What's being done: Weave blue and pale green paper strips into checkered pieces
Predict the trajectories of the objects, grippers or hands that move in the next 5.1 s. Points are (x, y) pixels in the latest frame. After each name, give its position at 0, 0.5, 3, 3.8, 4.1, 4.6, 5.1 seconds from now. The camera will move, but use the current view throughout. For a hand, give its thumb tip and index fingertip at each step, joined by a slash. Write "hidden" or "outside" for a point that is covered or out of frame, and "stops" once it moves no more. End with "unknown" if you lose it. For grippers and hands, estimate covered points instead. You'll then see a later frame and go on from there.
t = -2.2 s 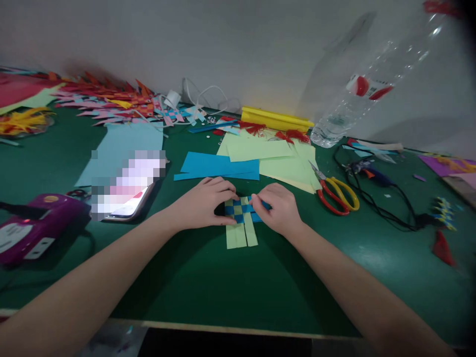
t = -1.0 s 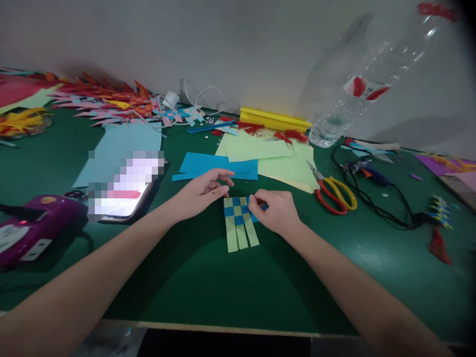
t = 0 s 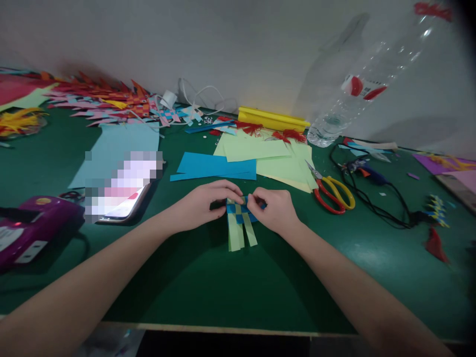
blue and pale green woven paper piece: (239, 214) (242, 216) (235, 188) (237, 182) stops
left hand: (226, 205)/(241, 206) (237, 209)/(244, 213) (234, 196)/(229, 192) (225, 179)/(223, 178) stops
right hand: (250, 197)/(258, 208) (251, 196)/(259, 208) (248, 193)/(246, 187) (254, 186)/(252, 183) stops

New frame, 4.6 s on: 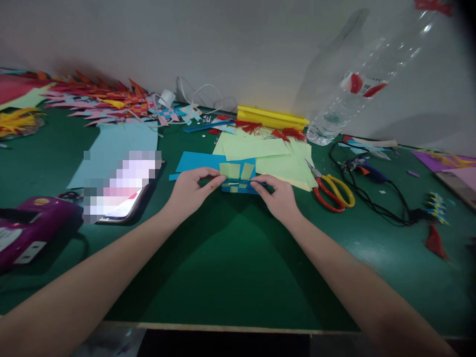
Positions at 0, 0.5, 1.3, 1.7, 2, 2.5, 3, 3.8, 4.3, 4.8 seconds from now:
blue and pale green woven paper piece: (237, 180) (237, 180) (237, 179) (237, 184) (236, 187) (238, 202) (239, 207) (238, 211) (236, 210) (234, 212)
left hand: (225, 178)/(222, 179) (225, 179)/(222, 179) (220, 179)/(229, 172) (233, 191)/(232, 181) (233, 192)/(233, 188) (233, 208)/(238, 204) (228, 208)/(237, 210) (231, 248)/(246, 216) (228, 199)/(228, 194) (221, 190)/(221, 191)
right hand: (253, 184)/(249, 182) (252, 185)/(248, 182) (252, 185)/(248, 182) (250, 188)/(246, 185) (246, 193)/(241, 192) (248, 197)/(240, 192) (250, 196)/(240, 192) (272, 183)/(254, 177) (254, 193)/(239, 189) (253, 192)/(242, 190)

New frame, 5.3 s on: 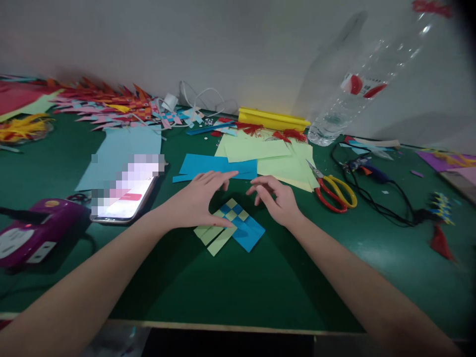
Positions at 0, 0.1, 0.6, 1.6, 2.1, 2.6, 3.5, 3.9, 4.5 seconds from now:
blue and pale green woven paper piece: (232, 220) (232, 220) (234, 215) (237, 209) stops
left hand: (233, 227)/(239, 175) (228, 226)/(236, 175) (226, 216)/(232, 180) (230, 207)/(231, 187) (230, 203)/(230, 187) (230, 202)/(231, 186) (230, 199)/(231, 184) (225, 187)/(228, 183) (227, 188)/(229, 191)
right hand: (258, 190)/(251, 185) (255, 193)/(247, 186) (253, 194)/(246, 187) (254, 193)/(249, 192) (254, 190)/(249, 191) (255, 190)/(250, 192) (256, 188)/(252, 189) (283, 159)/(279, 157) (288, 143)/(289, 145)

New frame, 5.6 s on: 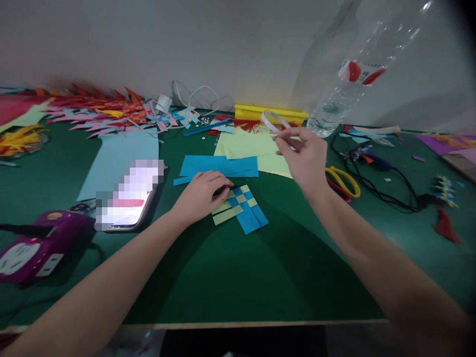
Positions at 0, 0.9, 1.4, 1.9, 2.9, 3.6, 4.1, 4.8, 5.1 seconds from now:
blue and pale green woven paper piece: (239, 204) (235, 206) (241, 205) (247, 203) (242, 205) (241, 205) (242, 205) (248, 204) (251, 204)
thin white tape roll: (275, 123) (274, 166) stops
left hand: (229, 189)/(233, 188) (227, 199)/(228, 196) (218, 194)/(220, 194) (229, 187)/(229, 182) (237, 210)/(237, 196) (232, 217)/(234, 198) (233, 219)/(231, 201) (235, 210)/(231, 197) (242, 217)/(247, 202)
right hand: (281, 139)/(278, 135) (243, 218)/(233, 188) unknown

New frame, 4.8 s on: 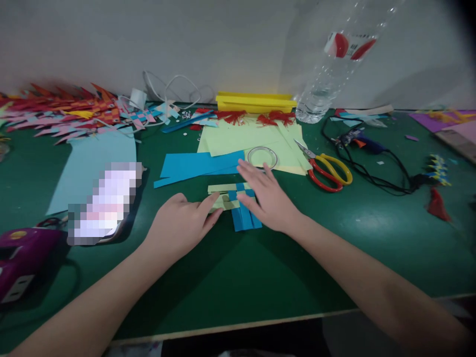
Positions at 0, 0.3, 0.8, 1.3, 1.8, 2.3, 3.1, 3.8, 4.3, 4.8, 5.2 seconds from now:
left hand: (219, 210)/(216, 196) (227, 217)/(232, 200) (221, 208)/(224, 196) (226, 211)/(226, 197) (231, 213)/(229, 197) (232, 214)/(230, 197) (230, 213)/(229, 198) (234, 222)/(238, 195) (227, 212)/(229, 187) (223, 205)/(226, 190) (223, 206)/(226, 190)
right hand: (239, 197)/(235, 168) (261, 178)/(249, 167) (243, 199)/(236, 187) (248, 194)/(240, 185) (246, 196)/(240, 187) (247, 196)/(239, 188) (247, 194)/(240, 186) (256, 186)/(249, 183) (244, 202)/(235, 196) (232, 237)/(230, 230) (231, 245)/(232, 235)

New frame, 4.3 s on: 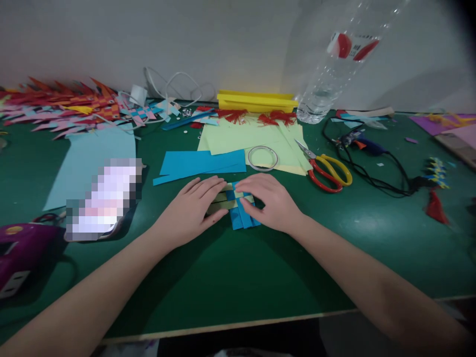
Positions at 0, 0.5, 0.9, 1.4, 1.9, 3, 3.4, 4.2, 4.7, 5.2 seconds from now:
blue and pale green woven paper piece: (235, 201) (234, 196) (235, 197) (233, 200) (235, 205) (236, 211) (236, 212) (232, 204) stops
left hand: (226, 210)/(228, 185) (222, 204)/(225, 188) (222, 204)/(226, 189) (221, 203)/(221, 185) (226, 207)/(226, 190) (224, 199)/(224, 200) (224, 199)/(223, 200) (215, 191)/(215, 187) (225, 216)/(225, 184) (222, 214)/(224, 190)
right hand: (244, 200)/(235, 194) (231, 235)/(229, 229) (230, 244)/(231, 233) (239, 204)/(232, 198) (237, 200)/(230, 184) (238, 200)/(223, 189) (238, 200)/(224, 190) (254, 181)/(245, 172) (251, 208)/(247, 191) (250, 210)/(246, 196)

